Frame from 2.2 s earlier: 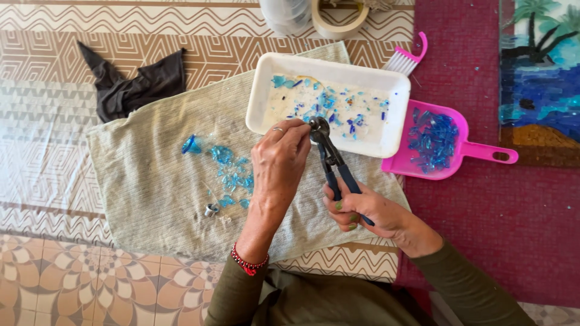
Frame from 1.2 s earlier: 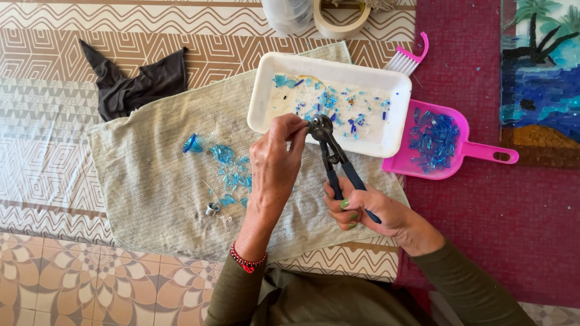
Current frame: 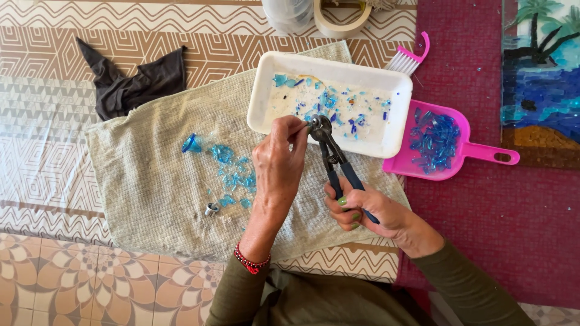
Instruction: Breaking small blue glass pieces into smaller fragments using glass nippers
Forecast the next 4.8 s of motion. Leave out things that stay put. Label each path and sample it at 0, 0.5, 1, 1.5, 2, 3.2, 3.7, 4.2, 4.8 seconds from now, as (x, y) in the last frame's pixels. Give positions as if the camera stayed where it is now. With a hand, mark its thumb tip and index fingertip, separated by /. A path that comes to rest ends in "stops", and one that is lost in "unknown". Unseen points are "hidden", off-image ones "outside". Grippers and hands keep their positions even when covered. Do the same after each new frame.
glass nippers with dark blue handles: (334, 160) (334, 160) (341, 155) (341, 156) (333, 150) (323, 168) (320, 170) (321, 172) (330, 159)
small blue glass shard: hidden hidden hidden hidden hidden (224, 204) (224, 204) (226, 205) (277, 153)
left hand: (305, 128)/(299, 123) (304, 128)/(300, 123) (306, 128)/(297, 118) (308, 126)/(303, 120) (402, 109)/(408, 88) (223, 212)/(219, 200) (221, 211)/(214, 213) (218, 207)/(220, 210) (291, 130)/(290, 126)
right hand: (339, 203)/(331, 195) (336, 201)/(335, 196) (343, 191)/(337, 187) (345, 197)/(334, 191) (347, 203)/(343, 202) (338, 209)/(324, 204) (335, 213)/(321, 207) (336, 213)/(324, 208) (344, 203)/(330, 198)

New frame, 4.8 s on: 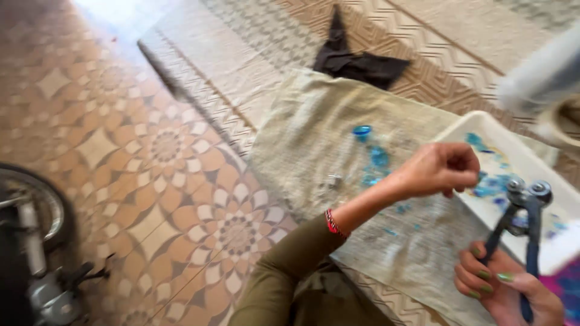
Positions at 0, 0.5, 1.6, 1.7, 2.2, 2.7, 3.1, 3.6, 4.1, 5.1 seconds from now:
glass nippers with dark blue handles: (519, 231) (525, 238) (499, 236) (498, 235) (494, 235) (492, 234) (501, 234) stops
small blue glass shard: (434, 189) (508, 184) (499, 191) (497, 190) (493, 191) (490, 190) (497, 189) stops
left hand: (472, 182)/(474, 178) (503, 184)/(505, 171) (492, 196)/(490, 189) (491, 195)/(490, 188) (486, 193)/(486, 186) (483, 193)/(485, 188) (489, 193)/(491, 186) stops
right hand: (508, 275)/(481, 260) (495, 277)/(481, 251) (471, 274)/(462, 250) (473, 275)/(463, 252) (468, 271)/(463, 255) (466, 272)/(465, 259) (484, 276)/(470, 259) (481, 278)/(463, 254) (479, 279)/(461, 251) (473, 279)/(463, 256)

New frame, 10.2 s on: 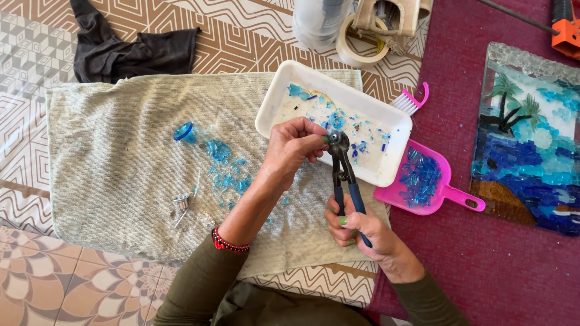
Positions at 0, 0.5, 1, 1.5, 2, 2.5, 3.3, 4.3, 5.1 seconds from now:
glass nippers with dark blue handles: (343, 176) (347, 174) (358, 167) (355, 178) (363, 189) (358, 175) (357, 172) (359, 169) (346, 179)
small blue glass shard: (328, 136) (330, 133) (352, 139) (377, 147) (407, 156) (375, 150) (375, 145) (346, 128) (331, 133)
left hand: (323, 141)/(324, 134) (326, 135)/(329, 122) (318, 115)/(331, 124) (382, 129)/(381, 128) (400, 168)/(420, 128) (375, 157)/(385, 106) (375, 157)/(373, 120) (343, 128)/(347, 120) (327, 135)/(327, 130)
right hand: (340, 224)/(333, 210) (346, 219)/(337, 206) (357, 212)/(342, 198) (350, 215)/(337, 202) (349, 212)/(337, 197) (353, 210)/(340, 196) (353, 212)/(340, 198) (352, 215)/(341, 199) (344, 230)/(328, 207)

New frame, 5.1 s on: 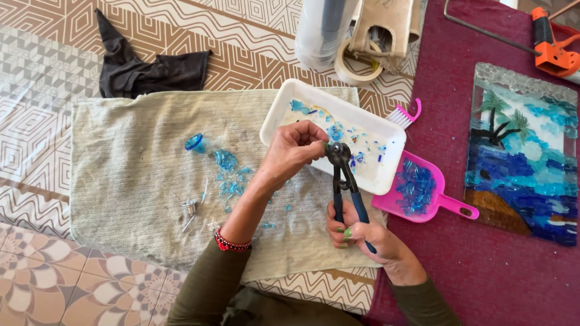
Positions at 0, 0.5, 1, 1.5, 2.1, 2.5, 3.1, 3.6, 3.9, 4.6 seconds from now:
glass nippers with dark blue handles: (344, 186) (344, 185) (343, 186) (342, 185) (349, 188) (358, 187) (347, 183) (348, 183) (350, 182) (358, 181)
small blue glass shard: hidden hidden hidden hidden hidden (249, 191) hidden hidden hidden (327, 140)
left hand: (327, 145)/(326, 141) (325, 147)/(326, 143) (323, 148)/(325, 144) (323, 147)/(324, 145) (377, 156)/(380, 145) (376, 176)/(400, 156) (224, 202)/(244, 194) (251, 192)/(244, 191) (259, 189)/(255, 189) (324, 146)/(325, 135)
right hand: (343, 234)/(328, 212) (343, 232)/(331, 213) (340, 230)/(332, 215) (338, 229)/(336, 217) (352, 223)/(340, 216) (359, 219)/(346, 221) (353, 226)/(339, 217) (354, 226)/(340, 218) (354, 227)/(339, 216) (355, 229)/(340, 212)

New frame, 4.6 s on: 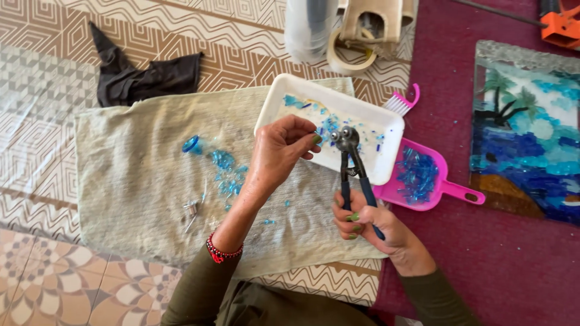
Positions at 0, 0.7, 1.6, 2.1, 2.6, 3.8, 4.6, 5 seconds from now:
glass nippers with dark blue handles: (353, 172) (343, 179) (341, 178) (341, 178) (346, 176) (342, 179) (341, 180) (345, 176)
left hand: (316, 138)/(317, 127) (316, 143)/(321, 137) (315, 144)/(320, 140) (315, 146)/(320, 141) (313, 141)/(321, 134) (314, 144)/(318, 138) (313, 144)/(319, 139) (317, 140)/(323, 134)
right hand: (353, 220)/(338, 204) (345, 225)/(332, 207) (339, 223)/(334, 211) (337, 223)/(334, 212) (347, 220)/(338, 207) (347, 227)/(335, 210) (341, 226)/(333, 212) (345, 221)/(337, 207)

